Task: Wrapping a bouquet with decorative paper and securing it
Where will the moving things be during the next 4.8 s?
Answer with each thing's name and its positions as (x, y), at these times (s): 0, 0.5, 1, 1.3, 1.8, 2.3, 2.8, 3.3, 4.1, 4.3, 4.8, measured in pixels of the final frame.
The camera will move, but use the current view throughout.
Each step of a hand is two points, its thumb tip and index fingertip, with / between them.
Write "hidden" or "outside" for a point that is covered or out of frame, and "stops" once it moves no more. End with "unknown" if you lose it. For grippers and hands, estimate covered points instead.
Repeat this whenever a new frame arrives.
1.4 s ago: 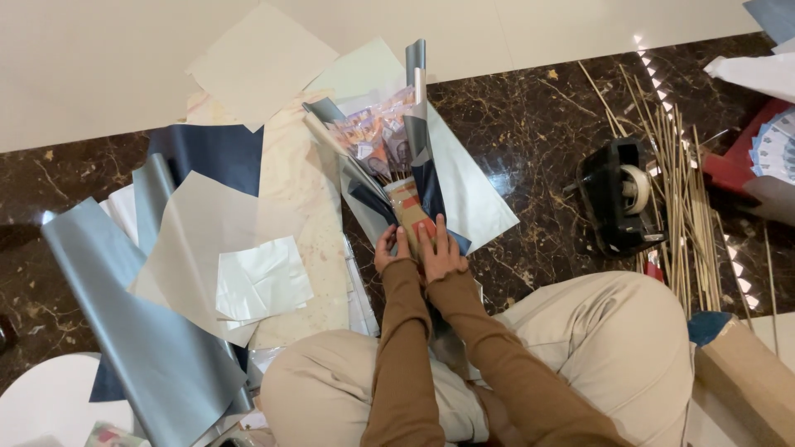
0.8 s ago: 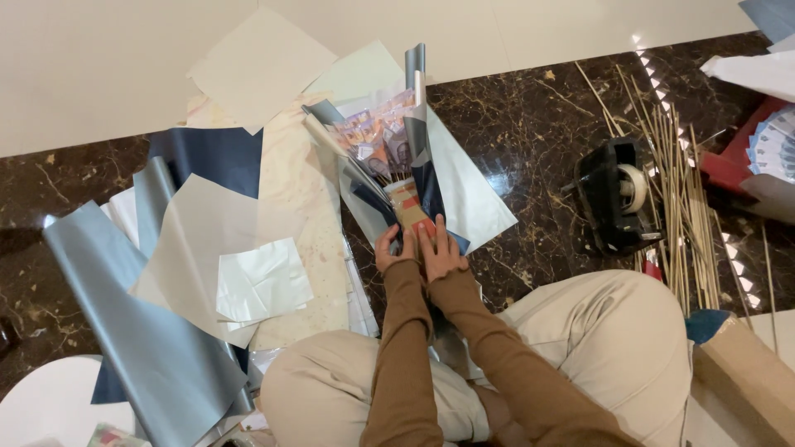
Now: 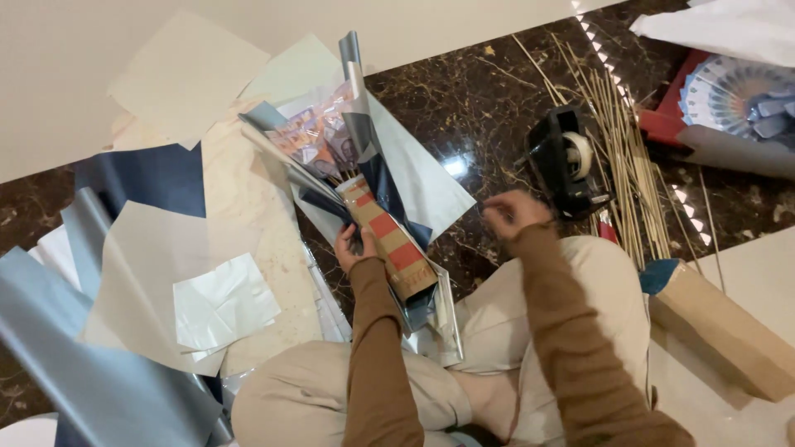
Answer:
strip of clear tape: hidden hidden (594, 188) (602, 187) (600, 203) (599, 201) (360, 216) stops
right hand: (484, 214)/(487, 203) (595, 205)/(593, 185) (595, 188)/(597, 189) (608, 190)/(603, 195) (610, 211)/(608, 219) (602, 203)/(601, 206) (352, 223)/(363, 220) (360, 222)/(367, 221) (360, 225)/(360, 220) stops

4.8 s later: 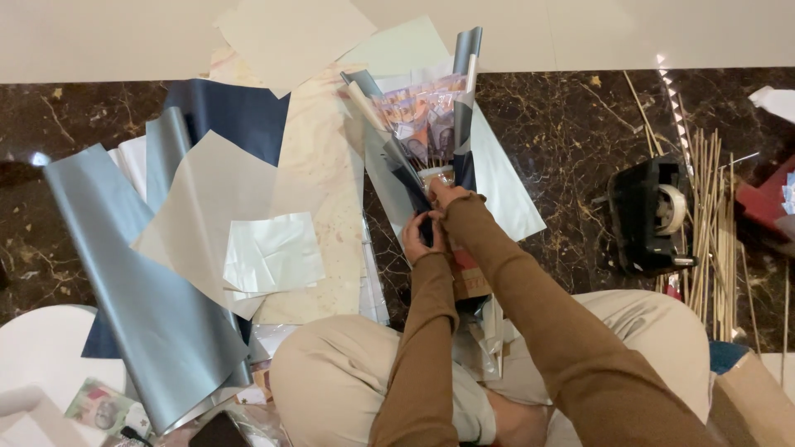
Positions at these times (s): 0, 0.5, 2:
left hand: (433, 222)/(425, 213) (434, 220)/(428, 212) (444, 210)/(411, 201)
right hand: (434, 211)/(437, 204) (452, 211)/(458, 206) (455, 218)/(472, 207)

